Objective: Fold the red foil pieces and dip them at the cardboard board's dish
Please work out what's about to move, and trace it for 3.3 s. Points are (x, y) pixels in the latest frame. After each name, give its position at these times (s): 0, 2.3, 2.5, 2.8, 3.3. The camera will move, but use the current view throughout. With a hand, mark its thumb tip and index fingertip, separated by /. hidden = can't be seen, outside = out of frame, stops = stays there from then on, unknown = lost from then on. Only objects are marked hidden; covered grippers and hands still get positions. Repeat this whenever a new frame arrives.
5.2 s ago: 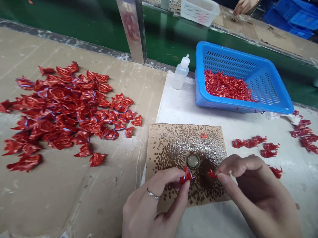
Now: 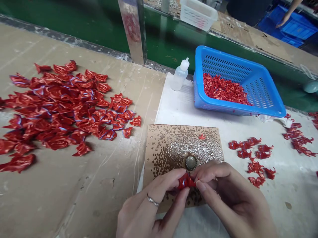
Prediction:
red foil piece with blue stripe: (82, 149) hidden hidden (109, 161) (123, 165)
small red foil piece: hidden (238, 171) (219, 169) (204, 163) (200, 163)
right hand: (198, 186)/(200, 187) (236, 173)/(235, 172) (224, 171)/(220, 169) (208, 159)/(207, 165) (207, 160)/(207, 165)

